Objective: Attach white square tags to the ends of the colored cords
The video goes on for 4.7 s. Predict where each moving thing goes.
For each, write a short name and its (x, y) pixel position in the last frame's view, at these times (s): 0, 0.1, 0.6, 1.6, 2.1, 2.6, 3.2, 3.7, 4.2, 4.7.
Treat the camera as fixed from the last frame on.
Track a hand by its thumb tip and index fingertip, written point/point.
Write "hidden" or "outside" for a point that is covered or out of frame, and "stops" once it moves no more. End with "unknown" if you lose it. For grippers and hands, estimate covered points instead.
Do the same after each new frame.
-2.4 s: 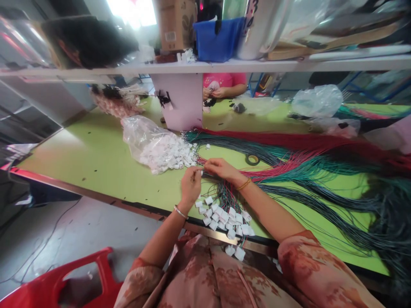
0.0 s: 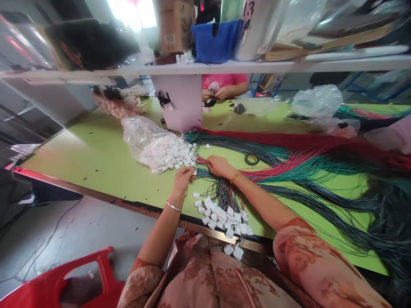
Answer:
left hand: (196, 170)/(193, 172) (196, 169)/(194, 171) (196, 169)/(195, 169) (201, 171)/(199, 170) (200, 169)/(199, 169) (198, 170)/(197, 169) (200, 170)/(199, 170) (202, 171)/(203, 170) unknown
right hand: (208, 164)/(209, 166) (209, 163)/(209, 164) (204, 162)/(205, 164) (203, 173)/(204, 175) (202, 157)/(203, 161) (206, 153)/(206, 156) (205, 171)/(210, 175) (206, 172)/(210, 175) (205, 170)/(207, 174) (202, 176)/(202, 177)

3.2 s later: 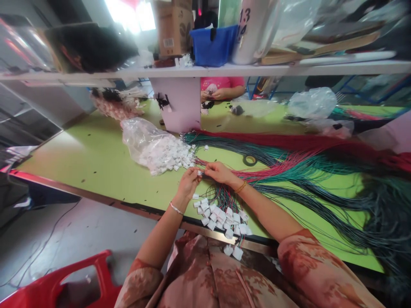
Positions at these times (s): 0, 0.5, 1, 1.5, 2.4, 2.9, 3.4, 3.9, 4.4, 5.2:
white square tag: hidden hidden hidden hidden (178, 160) (193, 168) (197, 171) (197, 169) (199, 174) (197, 173)
right hand: (204, 172)/(209, 175) (205, 173)/(209, 176) (204, 171)/(206, 175) (202, 177)/(201, 177) (205, 174)/(203, 175) (205, 180)/(204, 181) (203, 173)/(207, 176) (201, 171)/(205, 176) (202, 172)/(205, 177) (210, 161)/(210, 162)

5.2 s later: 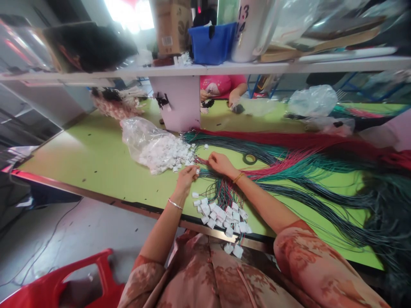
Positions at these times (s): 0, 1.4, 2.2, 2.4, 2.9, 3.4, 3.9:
right hand: (210, 160)/(209, 161) (204, 169)/(209, 173) (203, 172)/(206, 174) (203, 168)/(204, 166) (205, 168)/(206, 169) (203, 171)/(205, 173) (202, 172)/(206, 175)

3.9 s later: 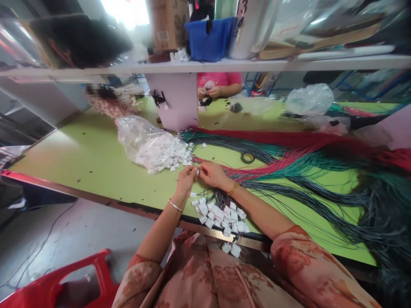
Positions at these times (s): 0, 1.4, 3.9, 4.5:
left hand: (199, 168)/(198, 170) (203, 171)/(201, 174) (213, 179)/(211, 181) (232, 199)/(225, 196)
right hand: (200, 172)/(203, 175) (207, 183)/(211, 184) (214, 179)/(211, 170) (204, 176)/(206, 173)

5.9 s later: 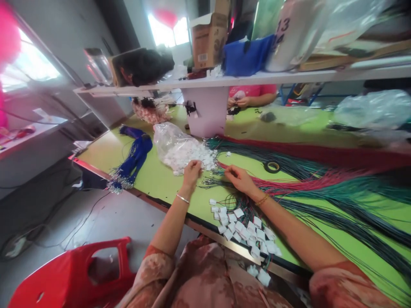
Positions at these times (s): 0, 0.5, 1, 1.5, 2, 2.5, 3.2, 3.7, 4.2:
white square tag: (200, 164) (214, 168) (216, 171) (217, 172) (219, 176) (215, 177) (215, 174) stops
left hand: (202, 163)/(201, 165) (213, 165)/(211, 166) (215, 171)/(214, 166) (216, 173)/(216, 169) (220, 174)/(219, 172) (215, 176)/(217, 174) (216, 172)/(216, 172) (216, 171)/(215, 171) (219, 172)/(219, 171)

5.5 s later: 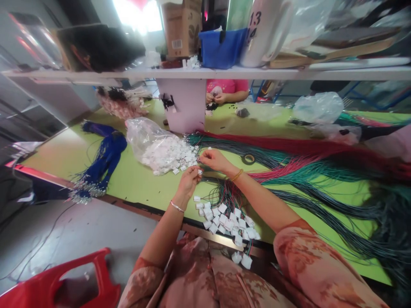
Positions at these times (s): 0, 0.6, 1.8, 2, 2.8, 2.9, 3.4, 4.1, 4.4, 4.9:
left hand: (199, 169)/(199, 169) (200, 169)/(200, 169) (200, 168)/(199, 171) (201, 169)/(200, 171) (248, 219)/(254, 217) (244, 213)/(250, 209) (178, 174)/(179, 172) (195, 166)/(194, 164) (196, 168)/(195, 166) (199, 169)/(198, 168)
right hand: (201, 160)/(205, 163) (208, 171)/(211, 175) (204, 175)/(205, 176) (205, 174)/(205, 176) (207, 176)/(207, 176) (206, 178)/(206, 178) (208, 176)/(207, 176) (205, 171)/(205, 171) (205, 172)/(205, 173) (203, 174)/(204, 176)

